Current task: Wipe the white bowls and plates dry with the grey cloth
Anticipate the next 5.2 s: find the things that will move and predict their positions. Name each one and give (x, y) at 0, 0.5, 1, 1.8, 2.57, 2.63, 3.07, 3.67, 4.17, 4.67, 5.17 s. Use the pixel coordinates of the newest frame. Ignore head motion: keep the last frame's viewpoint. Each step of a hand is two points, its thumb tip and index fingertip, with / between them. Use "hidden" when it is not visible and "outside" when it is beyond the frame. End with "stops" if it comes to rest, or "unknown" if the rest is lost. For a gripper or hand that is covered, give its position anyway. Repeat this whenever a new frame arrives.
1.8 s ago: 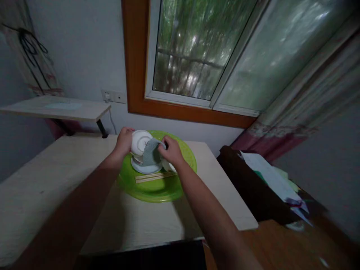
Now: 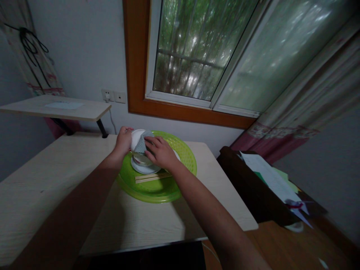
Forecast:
grey cloth: (143, 143) (141, 146) (143, 149) (140, 146) (142, 144) (144, 145) (140, 146) (144, 142) (143, 143) (149, 140) (143, 143)
right hand: (146, 152)/(142, 143) (145, 155)/(140, 146) (146, 154)/(143, 150) (146, 155)/(150, 158) (148, 151)/(152, 154) (148, 151)/(152, 153) (146, 157)/(150, 158) (149, 149)/(151, 150) (146, 154)/(144, 137) (149, 148)/(151, 135) (144, 157)/(138, 144)

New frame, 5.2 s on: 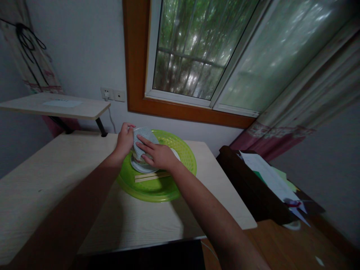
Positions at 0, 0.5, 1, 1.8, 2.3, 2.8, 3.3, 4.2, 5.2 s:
grey cloth: (143, 142) (149, 144) (146, 149) (137, 152) (137, 152) (146, 144) (148, 142) (159, 134) (159, 144)
left hand: (132, 128)/(134, 127) (125, 126)/(127, 125) (121, 125)/(122, 124) (128, 127)/(130, 125) (131, 128)/(133, 126) (132, 127)/(134, 126) (127, 126)/(129, 124) (132, 127)/(133, 126) (126, 127)/(128, 124)
right hand: (143, 156)/(137, 143) (151, 147)/(152, 137) (150, 154)/(147, 145) (144, 155)/(139, 147) (147, 151)/(142, 143) (158, 142)/(157, 140) (155, 151)/(158, 153) (160, 141)/(159, 145) (168, 138)/(168, 141)

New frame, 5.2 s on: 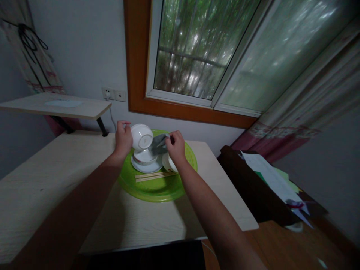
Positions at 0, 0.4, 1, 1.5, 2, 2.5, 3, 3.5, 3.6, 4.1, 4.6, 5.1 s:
white bowl with red markings: (142, 137) (141, 137) (142, 137) (143, 139) (143, 138) (143, 140) (144, 139) (144, 141) (144, 141) (147, 140) (148, 141) (153, 137)
grey cloth: (159, 144) (158, 146) (161, 146) (152, 150) (152, 148) (148, 139) (151, 140) (146, 136) (147, 136) (152, 155) stops
left hand: (127, 126)/(129, 123) (127, 126)/(128, 123) (127, 127)/(129, 124) (130, 127)/(131, 125) (131, 127)/(132, 125) (133, 127)/(135, 125) (134, 128)/(136, 125) (137, 128)/(140, 127) (137, 128)/(140, 126) (136, 128)/(138, 126) (139, 129)/(141, 130) (153, 140)/(150, 125)
right hand: (168, 138)/(169, 140) (171, 136)/(171, 135) (170, 137)/(170, 135) (155, 142)/(155, 141) (153, 143)/(151, 133) (149, 148)/(146, 134) (151, 146)/(147, 133) (149, 149)/(144, 138) (150, 148)/(145, 136) (151, 148)/(155, 133) (150, 150)/(156, 133) (153, 145)/(162, 129)

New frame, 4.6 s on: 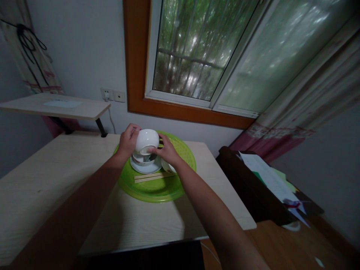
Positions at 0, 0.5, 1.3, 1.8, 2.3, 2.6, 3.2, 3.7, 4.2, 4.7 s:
white bowl with red markings: (147, 142) (152, 138) (152, 138) (148, 133) (148, 133) (151, 133) (152, 133) (153, 134) stops
grey cloth: (152, 157) (152, 156) (155, 154) (154, 147) (154, 144) (154, 150) (151, 152) (152, 152) (154, 154) (154, 154)
left hand: (138, 129)/(140, 131) (152, 140)/(150, 126) (154, 145)/(147, 131) (151, 142)/(142, 128) (151, 142)/(142, 128) (151, 142)/(142, 128) (151, 143)/(141, 127) (151, 142)/(143, 126) (152, 144)/(146, 128) (152, 144)/(146, 131)
right hand: (149, 151)/(155, 134) (152, 145)/(161, 129) (156, 143)/(161, 128) (160, 141)/(156, 132) (159, 143)/(152, 134) (161, 141)/(162, 130) (155, 145)/(167, 127) (155, 145)/(168, 127) (156, 145)/(166, 128) (157, 143)/(164, 128)

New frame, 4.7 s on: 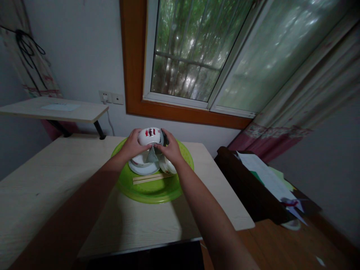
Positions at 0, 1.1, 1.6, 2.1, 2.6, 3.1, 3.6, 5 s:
white bowl with red markings: (151, 138) (146, 134) (145, 134) (146, 135) (148, 138) (147, 136) (146, 135) (142, 132)
grey cloth: (152, 155) (156, 149) (156, 150) (160, 144) (155, 144) (155, 147) (149, 147) (147, 149)
left hand: (150, 145)/(144, 132) (147, 139)/(138, 130) (146, 138)/(136, 130) (146, 139)/(137, 130) (149, 144)/(142, 132) (148, 142)/(140, 131) (145, 138)/(138, 130) (141, 135)/(132, 128)
right hand: (155, 145)/(161, 129) (158, 145)/(154, 134) (159, 146)/(152, 136) (161, 140)/(163, 134) (156, 142)/(153, 140) (156, 142)/(155, 137) (151, 149)/(146, 146) (153, 148)/(149, 140)

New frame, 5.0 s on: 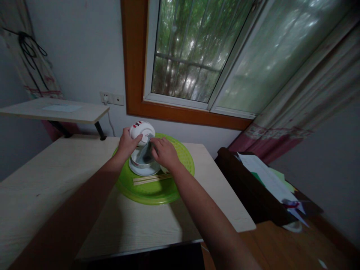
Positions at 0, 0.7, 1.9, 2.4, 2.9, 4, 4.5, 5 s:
white bowl with red markings: (142, 133) (143, 133) (139, 130) (144, 133) (151, 136) (148, 136) stops
grey cloth: (147, 150) (146, 146) (146, 143) (155, 140) (157, 156) (160, 146) (148, 138) (152, 138)
left hand: (141, 135)/(132, 129) (143, 136)/(134, 129) (140, 133)/(131, 128) (143, 136)/(135, 129) (147, 141)/(141, 130) (150, 143)/(141, 132) stops
right hand: (153, 149)/(149, 141) (155, 150)/(148, 138) (154, 151)/(150, 133) (152, 147)/(157, 130) (154, 143)/(164, 128) (157, 142)/(159, 129) (154, 149)/(145, 136) (160, 147)/(149, 134)

